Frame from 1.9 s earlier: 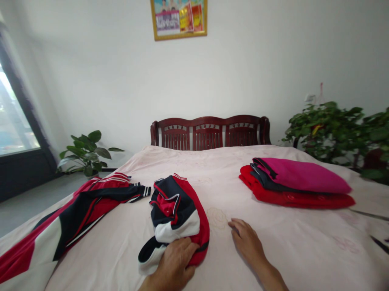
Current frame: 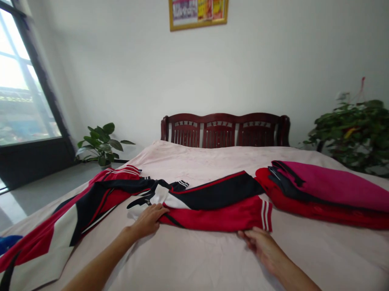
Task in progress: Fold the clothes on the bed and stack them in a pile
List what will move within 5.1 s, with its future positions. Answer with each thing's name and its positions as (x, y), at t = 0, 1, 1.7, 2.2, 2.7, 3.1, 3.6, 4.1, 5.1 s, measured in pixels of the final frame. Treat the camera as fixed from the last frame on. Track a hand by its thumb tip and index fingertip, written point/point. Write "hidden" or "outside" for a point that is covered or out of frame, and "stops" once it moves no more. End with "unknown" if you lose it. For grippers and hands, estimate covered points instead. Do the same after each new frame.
red, navy and white track jacket: (204, 207) (200, 216) (295, 263) (209, 174) (192, 187) (190, 187) (181, 197) (188, 200) (214, 221)
left hand: (157, 220)/(169, 212) (138, 237)/(148, 231) outside/(232, 290) (168, 169)/(167, 168) (164, 190)/(160, 188) (155, 189)/(153, 181) (133, 205)/(130, 204) (141, 207)/(140, 199) unknown
right hand: (243, 224)/(240, 220) (255, 219)/(248, 210) unknown

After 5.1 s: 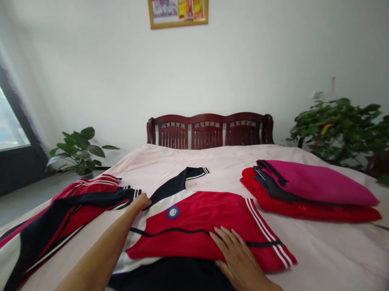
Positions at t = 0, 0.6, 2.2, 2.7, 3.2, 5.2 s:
red, navy and white track jacket: (198, 233) (197, 238) (206, 249) (209, 248) (203, 238) (191, 219)
right hand: (218, 260)/(210, 234) (208, 207)/(204, 205) unknown

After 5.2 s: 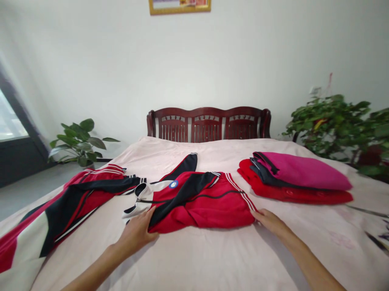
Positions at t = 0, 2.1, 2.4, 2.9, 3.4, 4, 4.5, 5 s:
red, navy and white track jacket: (193, 202) (206, 230) (202, 225) (197, 218) (197, 216) (201, 223) stops
left hand: (154, 232)/(157, 209) (162, 204)/(163, 208) (160, 196)/(163, 191) (151, 187)/(149, 185) (156, 211)/(159, 201) (142, 220)/(147, 214) (140, 244)/(145, 239) (136, 237)/(135, 239)
right hand: (249, 211)/(252, 217) (264, 204)/(260, 206) (230, 186)/(229, 180) (230, 177)/(231, 178) (213, 203)/(215, 191) (233, 222)/(233, 208) (236, 234)/(233, 219) (243, 235)/(237, 229)

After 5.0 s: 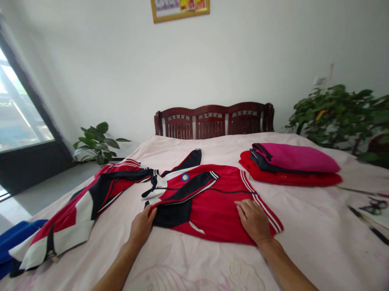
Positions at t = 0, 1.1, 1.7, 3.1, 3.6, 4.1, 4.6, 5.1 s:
red, navy and white track jacket: (207, 200) (204, 194) (205, 193) (204, 194) (204, 193) (204, 200) (201, 199) (198, 198)
left hand: (156, 209)/(155, 212) (164, 188)/(162, 190) (156, 203)/(156, 197) (142, 210)/(152, 204) (152, 208)/(161, 202) (140, 219)/(153, 217) (184, 183)/(186, 178) (172, 175)/(172, 174)
right hand: (239, 206)/(235, 204) (229, 195)/(232, 196) unknown

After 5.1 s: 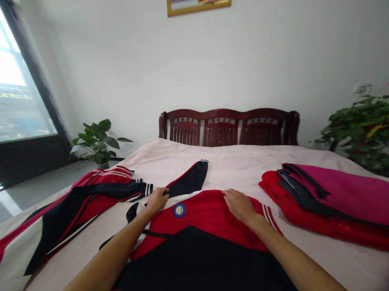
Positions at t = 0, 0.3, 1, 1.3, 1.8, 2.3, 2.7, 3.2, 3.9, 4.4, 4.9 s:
red, navy and white track jacket: (201, 238) (201, 236) (200, 234) (199, 234) (201, 234) (206, 236) stops
left hand: (168, 194)/(169, 192) (170, 191)/(164, 188) (175, 216)/(180, 218) (173, 219)/(178, 220) (162, 215)/(169, 213) (159, 202)/(163, 206) (164, 193)/(162, 200) (166, 189)/(161, 197) (173, 202)/(181, 190) (180, 178)/(179, 181) (177, 190)/(178, 188)
right hand: (225, 198)/(221, 195) (192, 209)/(189, 198) (200, 196)/(194, 196) (182, 198)/(173, 195) (217, 181)/(215, 185) (262, 185)/(264, 183) (251, 187)/(256, 194) (246, 191)/(250, 196) (245, 215)/(230, 206) (238, 171)/(239, 166) (244, 198)/(239, 198)

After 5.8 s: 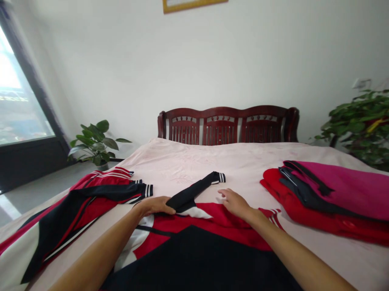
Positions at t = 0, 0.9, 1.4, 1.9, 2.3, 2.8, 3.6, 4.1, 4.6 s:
red, navy and white track jacket: (204, 242) (205, 242) (207, 248) (209, 251) (207, 253) (210, 253) (208, 252) (209, 255) (201, 252)
left hand: (175, 213)/(179, 210) (171, 206)/(170, 206) (162, 211)/(161, 210) (163, 208)/(160, 207) (161, 205)/(160, 206) (179, 224)/(182, 214) (163, 212)/(166, 204) (156, 214)/(162, 207) (197, 259)/(199, 236)
right hand: (224, 199)/(216, 192) (231, 183)/(227, 181) (253, 197)/(249, 193) (262, 221)/(264, 219) (283, 192)/(277, 186) (260, 206)/(265, 211) (241, 221)/(243, 207) (264, 211)/(259, 204) (274, 271)/(267, 247)

